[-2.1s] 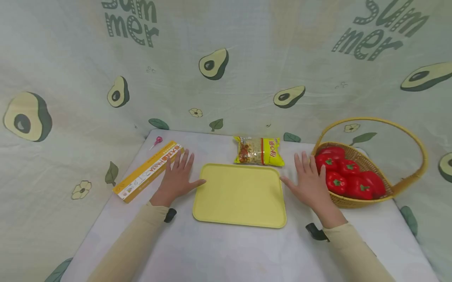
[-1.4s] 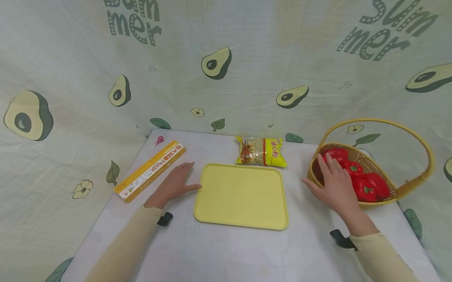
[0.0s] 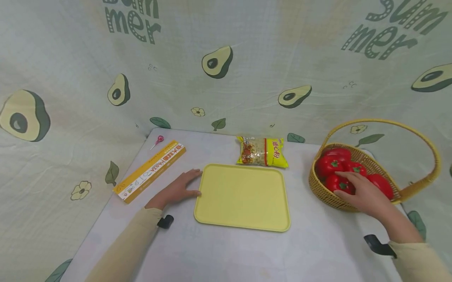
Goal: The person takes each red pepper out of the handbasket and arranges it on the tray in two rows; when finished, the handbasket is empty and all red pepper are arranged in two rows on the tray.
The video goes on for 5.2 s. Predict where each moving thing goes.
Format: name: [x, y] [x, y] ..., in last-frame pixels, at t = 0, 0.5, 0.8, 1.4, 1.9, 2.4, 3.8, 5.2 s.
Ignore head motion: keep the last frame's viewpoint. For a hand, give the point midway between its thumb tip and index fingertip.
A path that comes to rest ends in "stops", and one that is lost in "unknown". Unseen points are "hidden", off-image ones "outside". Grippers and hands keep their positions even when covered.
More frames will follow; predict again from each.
red bell pepper: [339, 185] [339, 185] [341, 183] [341, 182] [340, 180] [339, 178] [316, 180] [282, 182]
right hand: [340, 187] [341, 186] [341, 184] [340, 183] [339, 178] [339, 175] [315, 180] [280, 182]

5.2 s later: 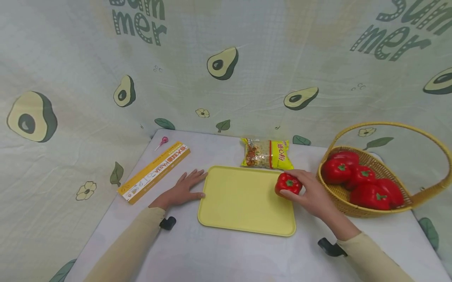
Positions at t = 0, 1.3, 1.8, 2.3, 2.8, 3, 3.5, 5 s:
red bell pepper: [288, 186] [260, 181] [250, 179] [243, 176] [235, 175] [233, 173] [227, 171] [219, 169]
right hand: [286, 185] [255, 181] [246, 178] [238, 175] [231, 174] [227, 173] [222, 170] [216, 167]

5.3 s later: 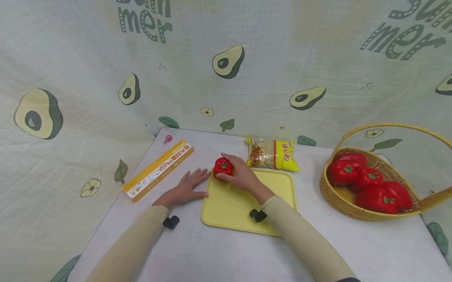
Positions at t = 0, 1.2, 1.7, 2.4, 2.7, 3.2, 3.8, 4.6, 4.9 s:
right hand: [220, 165] [235, 166] [242, 169] [253, 176] [261, 175] [274, 175] [293, 171] [322, 171] [333, 168]

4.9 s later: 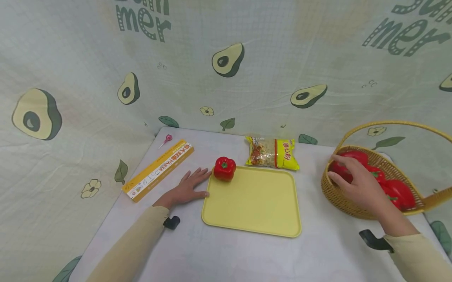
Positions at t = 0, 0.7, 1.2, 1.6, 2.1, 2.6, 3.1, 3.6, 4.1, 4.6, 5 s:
red bell pepper: [340, 171] [340, 171] [340, 171] [343, 172] [343, 172] [343, 173] [343, 171] [346, 169] [350, 168] stops
right hand: [335, 167] [347, 162] [346, 161] [345, 169] [342, 171] [341, 170] [342, 167] [343, 165] [346, 163] stops

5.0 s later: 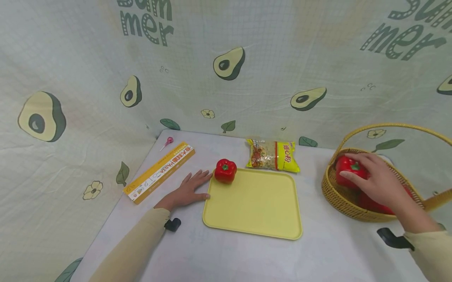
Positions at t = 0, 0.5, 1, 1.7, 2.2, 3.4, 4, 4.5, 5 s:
red bell pepper: [351, 172] [349, 171] [341, 174] [322, 181] [313, 185] [288, 186] [279, 182] [271, 178] [264, 175]
right hand: [349, 166] [346, 168] [338, 173] [320, 180] [310, 185] [283, 185] [274, 181] [266, 177] [259, 173]

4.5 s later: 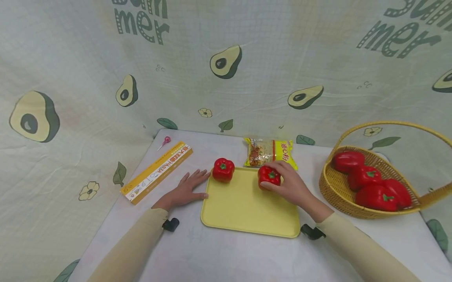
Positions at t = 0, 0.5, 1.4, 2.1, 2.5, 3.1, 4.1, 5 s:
red bell pepper: [269, 177] [262, 174] [251, 172] stops
right hand: [264, 175] [257, 172] [247, 169] [245, 170] [245, 170] [248, 171] [258, 173] [282, 173]

